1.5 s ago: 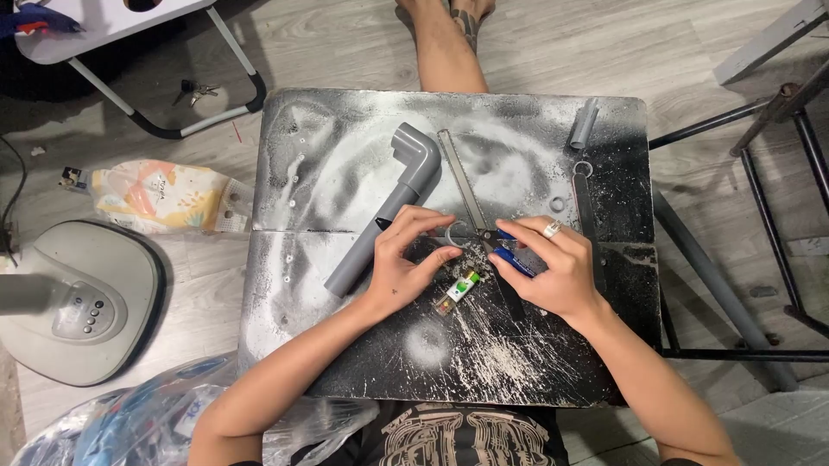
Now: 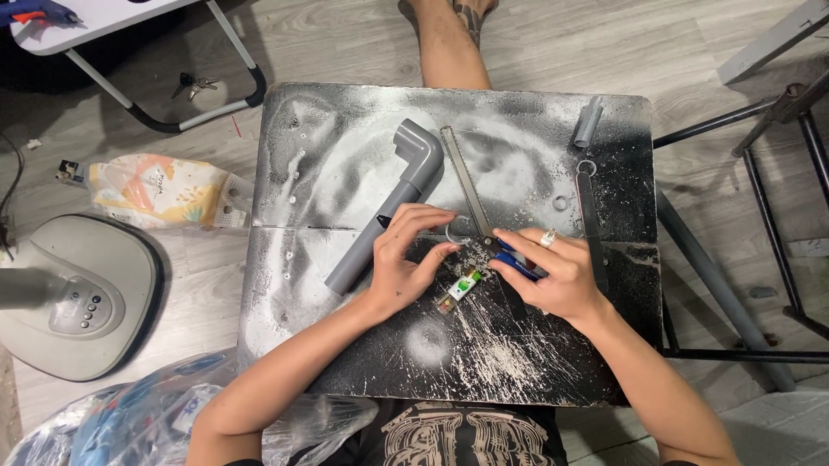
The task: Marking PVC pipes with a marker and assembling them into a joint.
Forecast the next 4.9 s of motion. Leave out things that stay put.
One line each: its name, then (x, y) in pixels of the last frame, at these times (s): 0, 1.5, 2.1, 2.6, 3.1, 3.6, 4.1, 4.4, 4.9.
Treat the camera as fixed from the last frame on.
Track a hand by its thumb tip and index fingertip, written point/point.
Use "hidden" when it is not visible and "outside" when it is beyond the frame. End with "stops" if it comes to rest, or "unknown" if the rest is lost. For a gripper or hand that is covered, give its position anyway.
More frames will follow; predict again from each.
left hand: (460, 236)/(455, 214) (453, 234)/(461, 232) (450, 239)/(459, 244) (465, 248)/(463, 242) (466, 249)/(453, 225) (468, 248)/(454, 223) (467, 251)/(452, 224) (467, 248)/(453, 222) (469, 252)/(458, 231)

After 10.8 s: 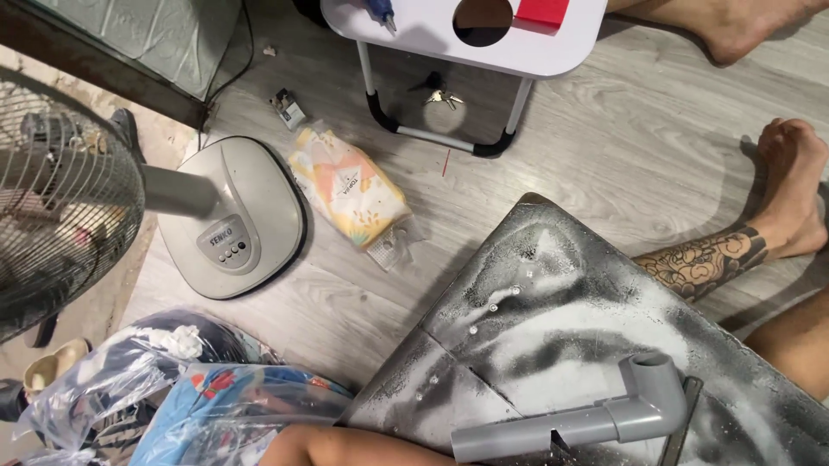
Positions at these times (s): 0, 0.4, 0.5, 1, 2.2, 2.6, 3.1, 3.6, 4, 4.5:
small gray PVC ring piece: hidden (612, 439) (590, 387) (524, 299) stops
blue-handled cutting pliers: hidden hidden (814, 375) (713, 263) (551, 310) (547, 310) (556, 313) (549, 309) (556, 313) (548, 309)
left hand: outside (594, 445)/(612, 424) (585, 407)/(590, 376) (523, 316)/(521, 289) (520, 315)/(517, 279) (521, 315)/(515, 278) (522, 315)/(518, 279) stops

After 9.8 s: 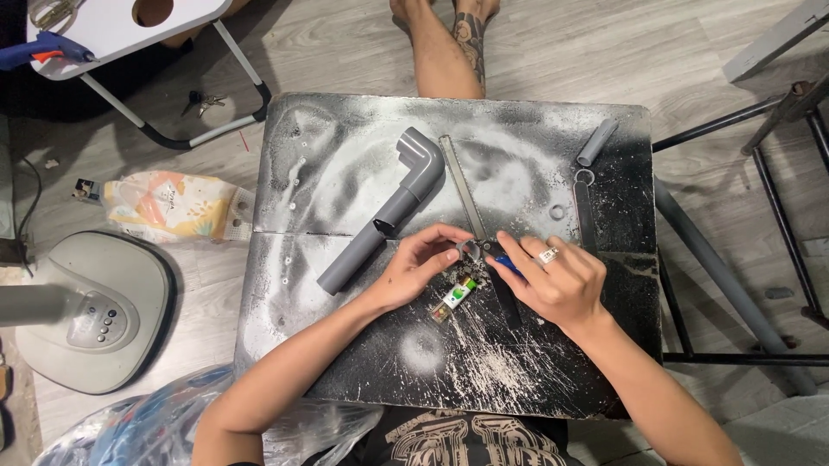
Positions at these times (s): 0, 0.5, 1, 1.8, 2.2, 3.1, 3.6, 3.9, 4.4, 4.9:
blue-handled cutting pliers: (503, 260) (520, 258) (505, 260) stops

